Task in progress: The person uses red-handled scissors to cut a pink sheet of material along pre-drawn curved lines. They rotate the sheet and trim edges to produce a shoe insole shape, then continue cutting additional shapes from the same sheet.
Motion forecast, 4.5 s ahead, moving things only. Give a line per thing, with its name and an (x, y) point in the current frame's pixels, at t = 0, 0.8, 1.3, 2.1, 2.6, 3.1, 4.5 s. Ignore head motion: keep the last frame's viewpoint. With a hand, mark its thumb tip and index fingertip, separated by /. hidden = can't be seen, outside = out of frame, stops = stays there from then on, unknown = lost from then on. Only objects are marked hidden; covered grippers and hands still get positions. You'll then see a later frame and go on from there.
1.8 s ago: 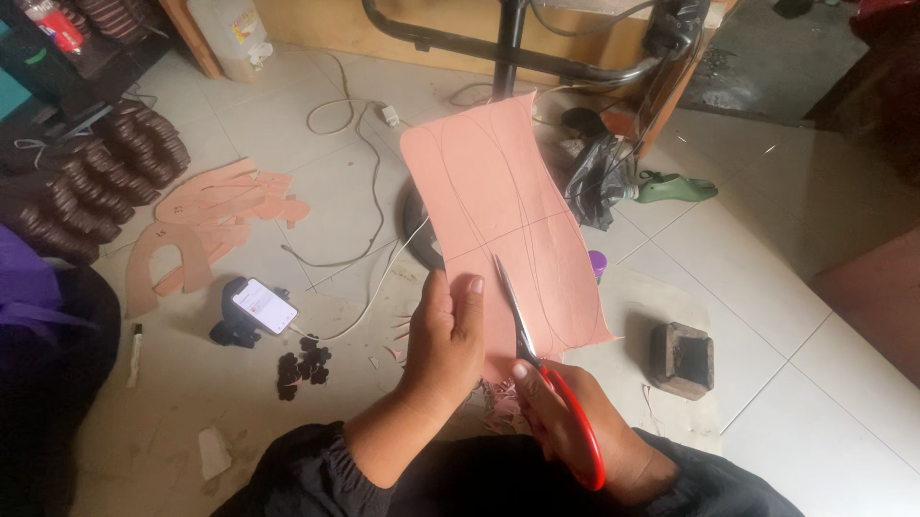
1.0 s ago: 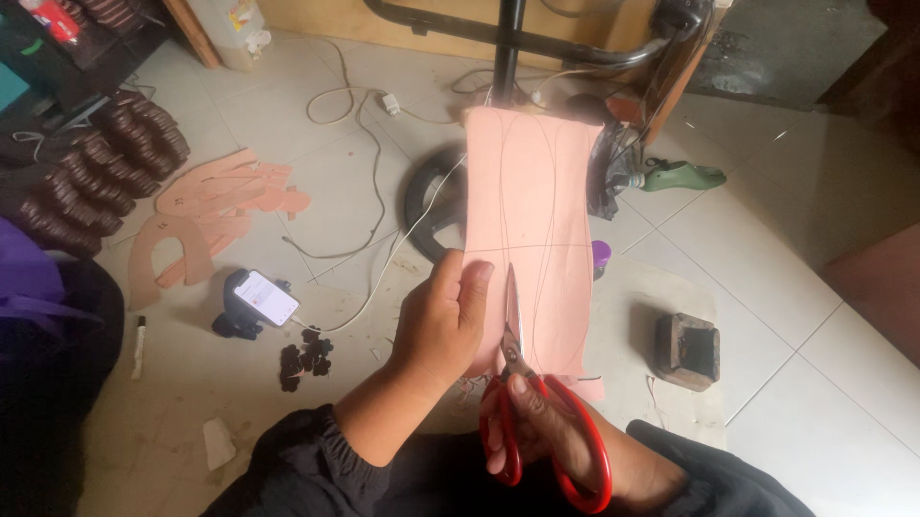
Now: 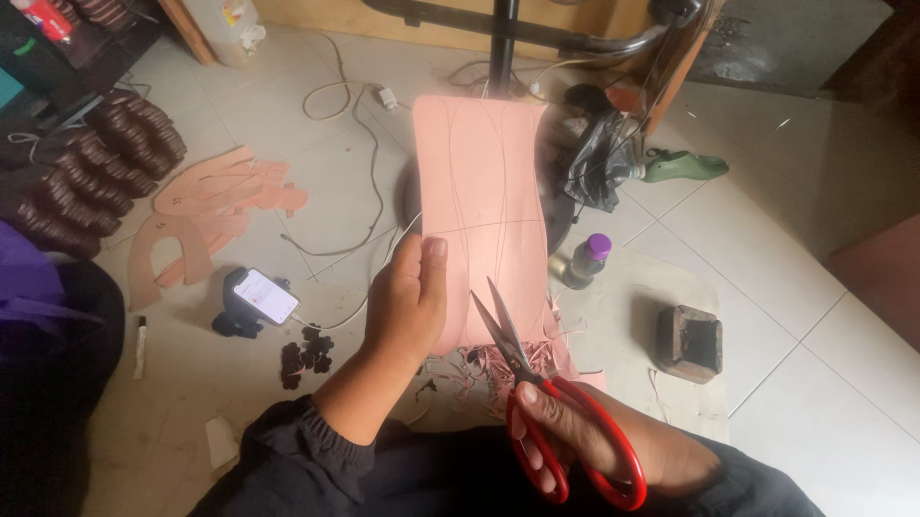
pink sheet with drawn outlines: (483, 224) (525, 252) (529, 252) (526, 246) (529, 251) (522, 250) (513, 276)
red-handled scissors: (528, 376) (530, 361) (537, 365) (535, 356) (543, 364) (546, 362) (543, 380)
left hand: (439, 241)/(438, 252) (480, 279)/(482, 291) (484, 283)/(490, 296) (476, 268)/(488, 274) (482, 275)/(493, 277) (478, 274)/(493, 278) (465, 267)/(475, 277)
right hand: (526, 380)/(530, 456) (524, 370)/(518, 413) (535, 395)/(537, 420) (527, 384)/(523, 406) (536, 401)/(525, 398) (532, 380)/(527, 380) (532, 405)/(514, 396)

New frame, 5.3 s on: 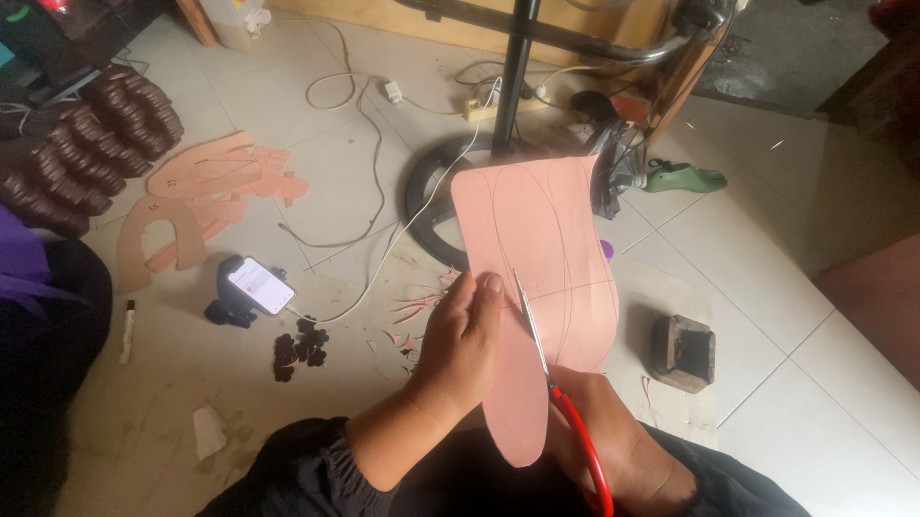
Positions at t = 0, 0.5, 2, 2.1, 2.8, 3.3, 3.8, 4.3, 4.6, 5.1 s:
pink sheet with drawn outlines: (536, 289) (527, 288) (544, 309) (547, 312) (545, 308) (558, 319) (564, 322) (562, 321) (560, 319) (573, 325)
red-handled scissors: (551, 385) (548, 378) (560, 381) (561, 383) (557, 378) (569, 376) (579, 377) (581, 376) (581, 372) (592, 376)
left hand: (495, 279)/(502, 296) (489, 276)/(499, 291) (488, 268)/(492, 281) (491, 270)/(497, 285) (483, 266)/(491, 277) (500, 278)/(502, 288) (506, 283)/(509, 288) (503, 280)/(504, 291) (499, 280)/(502, 293) (517, 294)/(525, 306)
right hand: (531, 403)/(519, 395) (530, 395)/(529, 395) (543, 401)/(525, 384) (540, 403)/(528, 387) (552, 402)/(544, 400) (529, 420)/(513, 385) (539, 435)/(540, 406) (543, 409)/(534, 384) (544, 407)/(533, 379) (549, 415)/(540, 389)

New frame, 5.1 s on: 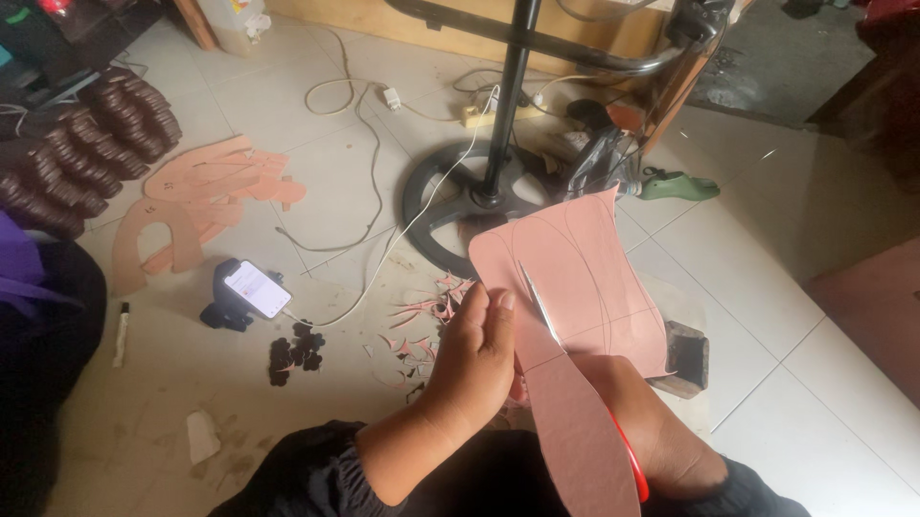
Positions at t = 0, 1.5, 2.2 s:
red-handled scissors: (586, 382) (553, 348) (574, 378)
left hand: (513, 299)/(521, 311) (501, 285)/(508, 301) (513, 298)/(519, 310)

